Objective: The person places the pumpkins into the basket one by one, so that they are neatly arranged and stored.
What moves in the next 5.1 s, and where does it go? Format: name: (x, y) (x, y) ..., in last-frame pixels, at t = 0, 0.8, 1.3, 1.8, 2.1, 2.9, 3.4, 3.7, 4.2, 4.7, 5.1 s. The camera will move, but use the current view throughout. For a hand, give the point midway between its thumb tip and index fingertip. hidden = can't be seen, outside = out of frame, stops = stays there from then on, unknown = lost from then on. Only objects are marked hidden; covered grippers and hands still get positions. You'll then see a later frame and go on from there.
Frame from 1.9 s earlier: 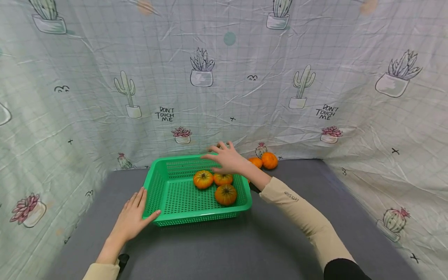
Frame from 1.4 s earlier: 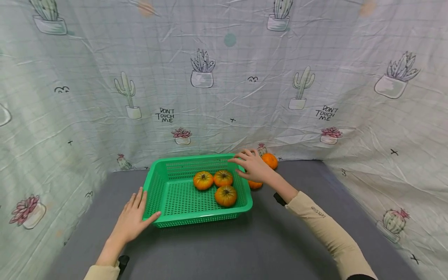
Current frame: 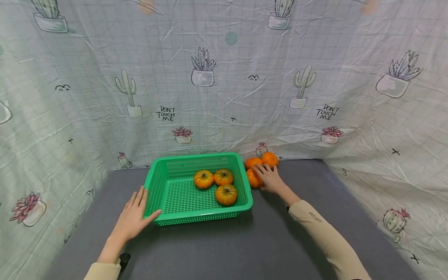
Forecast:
small orange pumpkin: (254, 178) (255, 179) (264, 178) (268, 179) (270, 180) (267, 176) (262, 170) (257, 166) (239, 170) (226, 170) (216, 171)
right hand: (254, 178) (251, 179) (259, 180) (262, 180) (264, 180) (264, 176) (260, 169) (253, 166) (234, 171) (221, 171) (210, 171)

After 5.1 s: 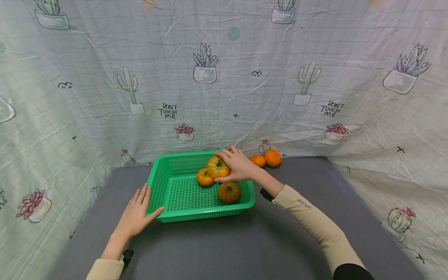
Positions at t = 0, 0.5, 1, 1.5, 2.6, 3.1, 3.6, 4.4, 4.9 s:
small orange pumpkin: (218, 168) (209, 175) (205, 181) (205, 186) (205, 194) stops
right hand: (213, 168) (204, 174) (200, 183) (200, 187) (200, 196) (201, 194) (203, 184) (236, 168) (256, 159)

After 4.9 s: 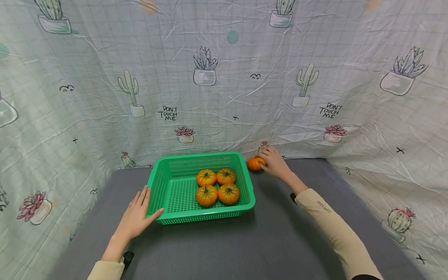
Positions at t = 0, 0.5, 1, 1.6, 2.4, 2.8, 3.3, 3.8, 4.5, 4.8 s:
small orange pumpkin: (256, 164) (256, 164) (256, 164) (257, 165) (259, 168) (261, 170) (262, 170) (263, 172) (261, 170) (260, 167)
right hand: (256, 161) (259, 161) (255, 164) (254, 167) (257, 169) (259, 170) (257, 171) (259, 172) (257, 171) (255, 167)

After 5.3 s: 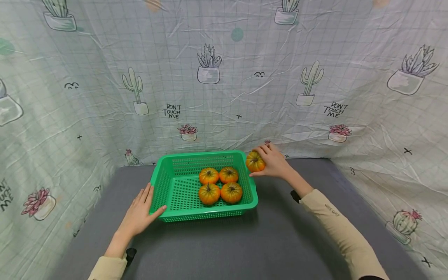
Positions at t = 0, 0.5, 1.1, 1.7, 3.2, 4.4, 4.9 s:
small orange pumpkin: (255, 161) (242, 163) (221, 165) (202, 171) (188, 175) stops
right hand: (250, 164) (236, 164) (214, 167) (196, 171) (183, 174) (186, 178) (187, 175)

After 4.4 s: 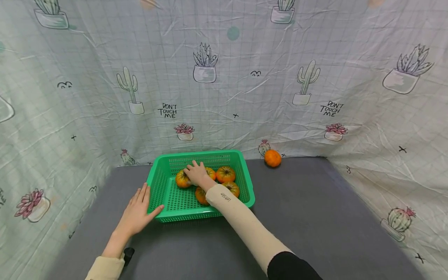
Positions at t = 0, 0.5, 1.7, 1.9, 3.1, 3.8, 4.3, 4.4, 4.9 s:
right hand: (182, 178) (183, 175) (202, 159) (217, 155) (266, 157) (268, 160) stops

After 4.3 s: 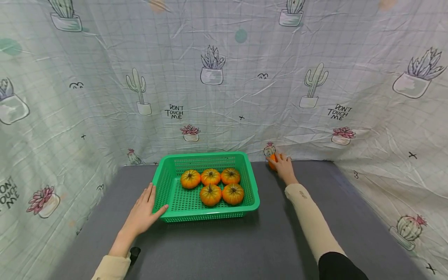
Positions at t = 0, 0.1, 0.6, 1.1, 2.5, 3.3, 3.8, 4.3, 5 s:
small orange pumpkin: (275, 162) (275, 162) (276, 163) (273, 163) (263, 164) (244, 166) (227, 168) (211, 172) (193, 180)
right hand: (271, 163) (271, 162) (274, 163) (270, 162) (257, 164) (238, 166) (221, 170) (205, 173) (187, 180)

